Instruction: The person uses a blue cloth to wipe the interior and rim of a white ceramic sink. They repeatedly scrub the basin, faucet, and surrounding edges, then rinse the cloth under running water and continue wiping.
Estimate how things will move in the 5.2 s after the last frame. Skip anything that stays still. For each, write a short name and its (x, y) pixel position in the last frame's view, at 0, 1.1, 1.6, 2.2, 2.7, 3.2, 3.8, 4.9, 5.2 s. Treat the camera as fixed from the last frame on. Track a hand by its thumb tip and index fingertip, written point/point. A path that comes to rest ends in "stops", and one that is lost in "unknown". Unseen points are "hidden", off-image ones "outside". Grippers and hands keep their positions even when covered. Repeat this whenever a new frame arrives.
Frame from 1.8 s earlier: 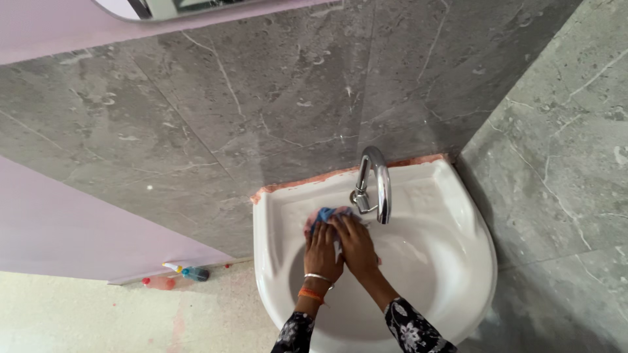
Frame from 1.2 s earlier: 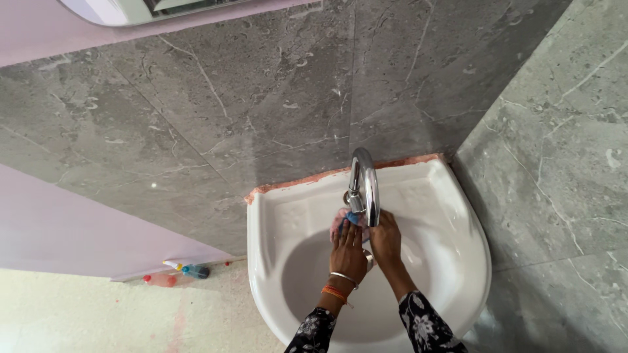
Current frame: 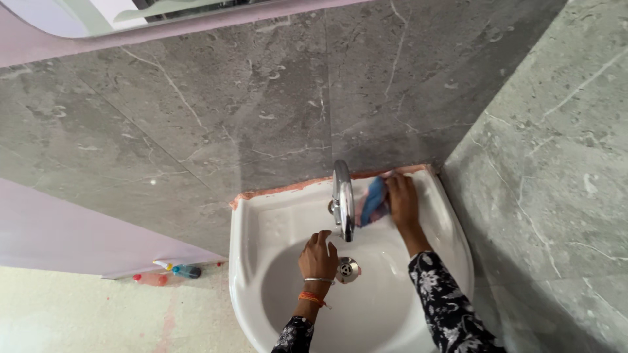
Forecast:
blue and pink cloth: (374, 201) (348, 197) (378, 195) (410, 232) (430, 252) (430, 289) (390, 326) (324, 335) (309, 335)
left hand: (330, 242)/(328, 233) (357, 218)/(350, 199) (387, 221)/(388, 203) (411, 262)/(418, 240) (425, 282)/(439, 262) (427, 322)/(440, 299) outside/(398, 342) outside/(331, 352) outside/(317, 352)
right hand: (384, 189)/(384, 180) (362, 211)/(357, 196) (396, 214)/(394, 198) (428, 254)/(426, 240) (453, 272)/(451, 258) (450, 314)/(449, 298) outside/(411, 343) outside outside/(320, 351)

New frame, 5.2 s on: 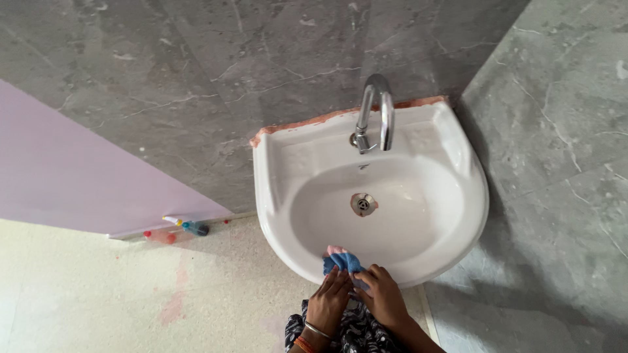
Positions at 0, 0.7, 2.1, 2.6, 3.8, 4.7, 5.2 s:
blue and pink cloth: (342, 263) (306, 256) (277, 177) (274, 154) (329, 144) (307, 159) (343, 154)
left hand: (349, 294)/(351, 278) (318, 283)/(317, 272) (293, 198)/(287, 177) (288, 174)/(284, 151) (338, 168)/(338, 147) (317, 183)/(314, 165) (352, 183)/(356, 160)
right hand: (356, 291)/(356, 275) (321, 277)/(319, 264) (292, 193)/(292, 174) (287, 165)/(290, 150) (343, 154)/(346, 143) (335, 174)/(323, 158) (377, 172)/(367, 161)

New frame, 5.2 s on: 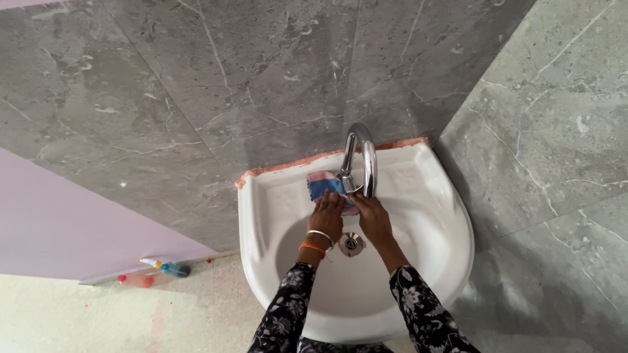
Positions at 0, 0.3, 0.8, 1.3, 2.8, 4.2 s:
blue and pink cloth: (329, 189) (343, 190) (350, 190) (342, 193) (290, 230) (298, 270)
left hand: (338, 217)/(342, 195) (346, 219)/(335, 187) (347, 210)/(341, 174) (340, 219)/(333, 185) (301, 241)/(293, 220) (304, 276)/(290, 257)
right hand: (363, 207)/(353, 196) (375, 193)/(369, 184) (364, 174)/(364, 169) (368, 191)/(365, 181) (294, 267)/(298, 250) (306, 289)/(310, 281)

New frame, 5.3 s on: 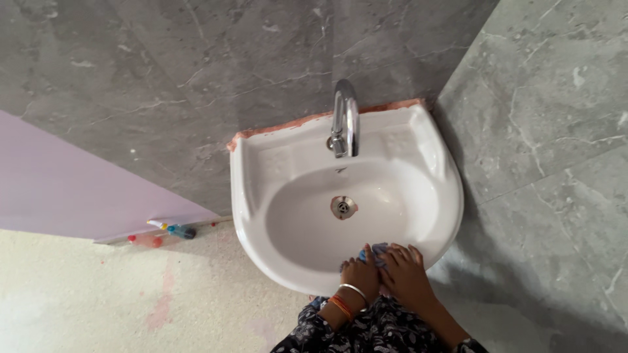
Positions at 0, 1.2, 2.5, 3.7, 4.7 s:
blue and pink cloth: (374, 255) (379, 162) (332, 165) (339, 188) (329, 247)
left hand: (383, 286)/(362, 246) (412, 197)/(397, 177) (317, 188)/(308, 163) (316, 210)/(329, 191) (329, 268)/(323, 268)
right hand: (381, 271)/(384, 256) (390, 174)/(380, 164) (335, 166)/(350, 160) (341, 192)/(347, 187) (325, 248)/(328, 246)

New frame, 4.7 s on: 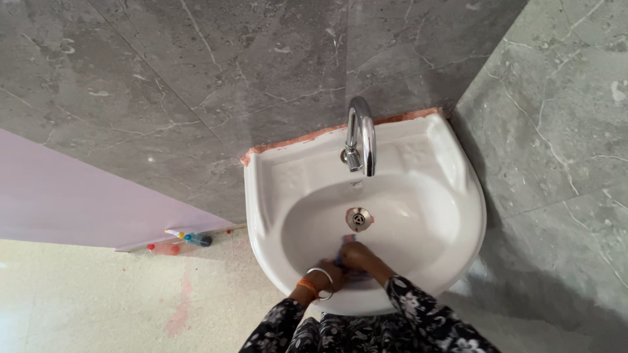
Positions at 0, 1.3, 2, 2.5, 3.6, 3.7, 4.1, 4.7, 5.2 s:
blue and pink cloth: (343, 258) (363, 255) (332, 213) (367, 217) (393, 230) (394, 217) (382, 202) (387, 206) (411, 204)
left hand: (345, 280)/(339, 279) (383, 279)/(388, 272) (357, 244)/(341, 226) (384, 249)/(375, 224) (408, 269)/(414, 260) (410, 256)/(414, 245) (409, 235)/(407, 218) (412, 240)/(415, 229) (425, 247)/(423, 233)
right hand: (339, 260)/(343, 256) (361, 255)/(362, 256) (339, 225)/(328, 218) (376, 218)/(368, 207) (400, 242)/(397, 236) (402, 233)/(399, 222) (398, 223)/(383, 206) (398, 222)/(387, 204) (419, 220)/(413, 203)

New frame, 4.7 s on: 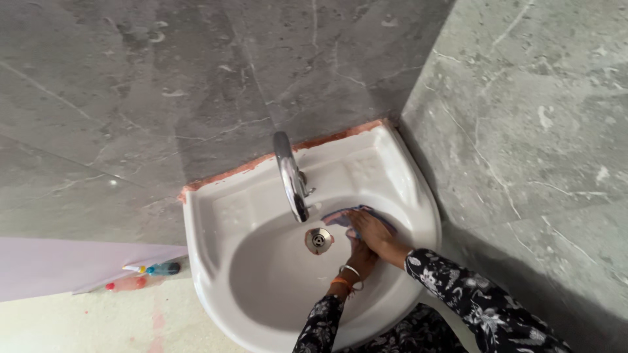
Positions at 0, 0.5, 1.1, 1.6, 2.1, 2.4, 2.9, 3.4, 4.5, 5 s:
blue and pink cloth: (351, 219) (375, 215) (372, 271) (299, 296) (269, 251) (272, 239) (303, 215) (355, 199) (281, 226) (292, 237)
left hand: (379, 253)/(382, 240) (392, 260)/(389, 243) (365, 297)/(368, 297) (302, 328)/(308, 322) (262, 277)/(260, 254) (261, 269)/(264, 242) (295, 238)/(305, 216) (339, 226)/(352, 204) (282, 251)/(283, 227) (258, 250)/(259, 238)
right hand: (364, 234)/(351, 216) (383, 233)/(376, 214) (371, 292)/(370, 270) (302, 316)/(306, 317) (263, 266)/(266, 260) (271, 247)/(270, 243) (308, 221)/(300, 223) (360, 195)/(352, 198) (289, 229)/(286, 228) (309, 229)/(311, 222)

